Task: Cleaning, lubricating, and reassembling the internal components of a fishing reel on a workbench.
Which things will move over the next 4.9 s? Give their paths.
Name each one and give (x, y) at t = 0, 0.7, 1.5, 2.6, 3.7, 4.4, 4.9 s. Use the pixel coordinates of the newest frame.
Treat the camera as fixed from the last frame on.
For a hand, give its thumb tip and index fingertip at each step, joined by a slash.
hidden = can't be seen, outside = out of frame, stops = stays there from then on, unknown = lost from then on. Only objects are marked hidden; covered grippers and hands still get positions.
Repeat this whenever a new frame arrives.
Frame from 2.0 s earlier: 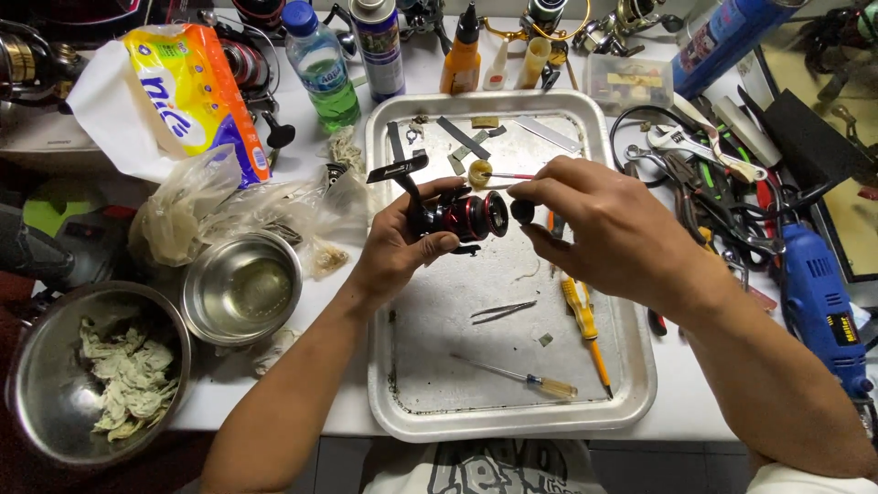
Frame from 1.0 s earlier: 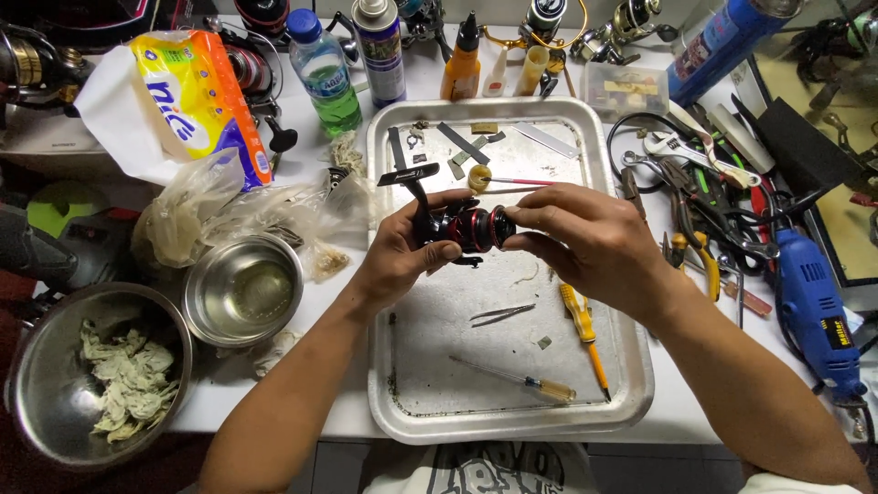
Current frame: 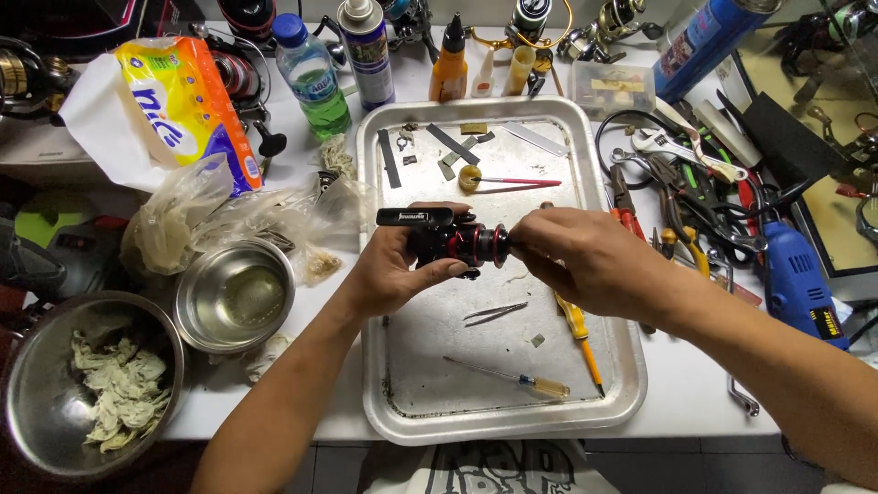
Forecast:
black and red fishing reel: (460, 243) (463, 253) (459, 241) (462, 262) stops
black drag knob: (509, 246) (511, 256) (505, 241) hidden (511, 266) (514, 262) hidden
left hand: (466, 273)/(469, 213) (466, 278)/(473, 224) (464, 262)/(468, 207) (467, 281)/(475, 222) (469, 275)/(480, 228) stops
right hand: (524, 256)/(519, 253) (518, 254)/(517, 271) (520, 251)/(513, 223) (525, 266)/(527, 270) (523, 273)/(525, 277) (526, 268)/(527, 266) (526, 267)/(521, 260)

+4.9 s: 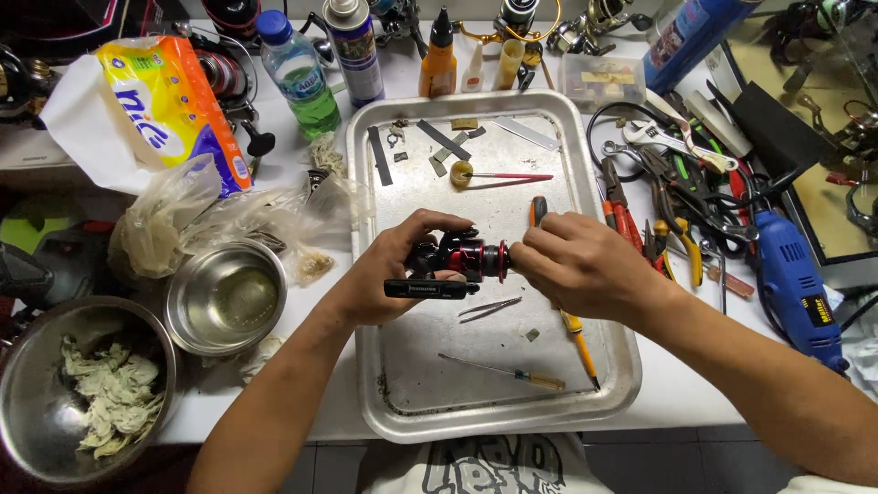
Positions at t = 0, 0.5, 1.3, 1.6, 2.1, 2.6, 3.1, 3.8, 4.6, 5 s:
right hand: (517, 262)/(512, 255) (516, 266)/(509, 246) (516, 264)/(511, 258) (518, 257)/(511, 250) (513, 256)/(519, 281) (520, 242)/(521, 287) (516, 243)/(520, 282) (514, 264)/(517, 251) (522, 270)/(532, 279) (519, 274)/(513, 262)

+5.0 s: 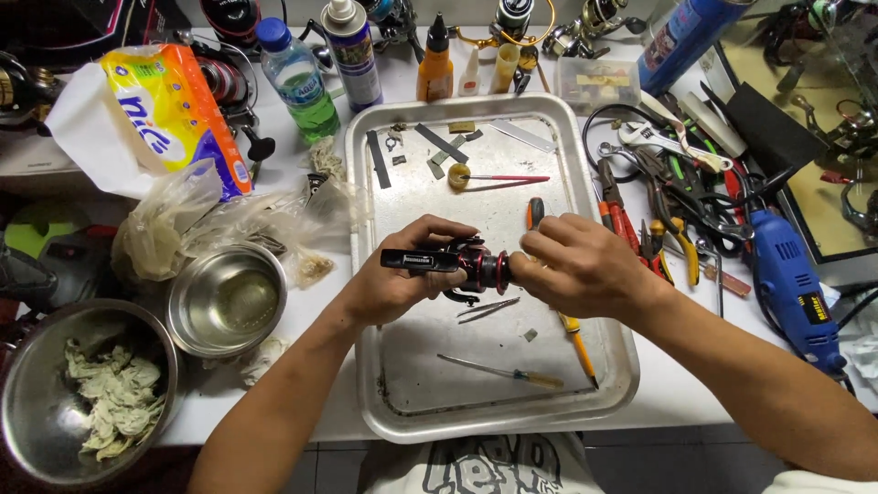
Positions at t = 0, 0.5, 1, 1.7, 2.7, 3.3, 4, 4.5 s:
left hand: (464, 276)/(472, 232) (468, 275)/(480, 240) (471, 266)/(474, 218) (483, 280)/(482, 226) (466, 254)/(476, 229) (469, 273)/(467, 221) (467, 264)/(470, 227) (457, 227)/(475, 236)
right hand: (513, 274)/(508, 263) (515, 276)/(514, 262) (517, 261)/(517, 247) (506, 252)/(494, 248) (490, 272)/(488, 233) (518, 258)/(511, 253) (494, 286)/(490, 241) (489, 272)/(483, 223)

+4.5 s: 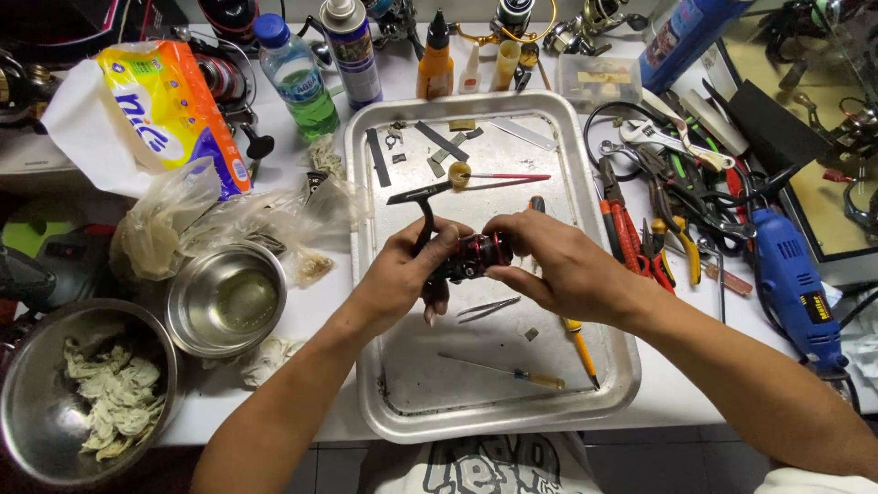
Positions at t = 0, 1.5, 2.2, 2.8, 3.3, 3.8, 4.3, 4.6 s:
black and red fishing reel: (461, 257) (514, 145) (521, 179) (403, 200) (412, 194) (415, 202) stops
crumpled stained tissue: hidden (560, 258) (560, 258) (560, 258) (560, 258) (541, 246) (521, 241) (505, 228)
left hand: (456, 225)/(475, 234) (447, 227)/(436, 189) (458, 233)/(455, 202) (386, 185)/(372, 164) (432, 220)/(425, 197) (549, 266)/(534, 211) (521, 234)/(520, 229) (522, 238)/(512, 200)
right hand: (489, 271)/(483, 222) (547, 115)/(545, 124) (534, 137)/(520, 135) (395, 158)/(395, 163) (480, 187)/(479, 169) (556, 257)/(556, 243) (542, 236)/(532, 226) (534, 224)/(528, 207)

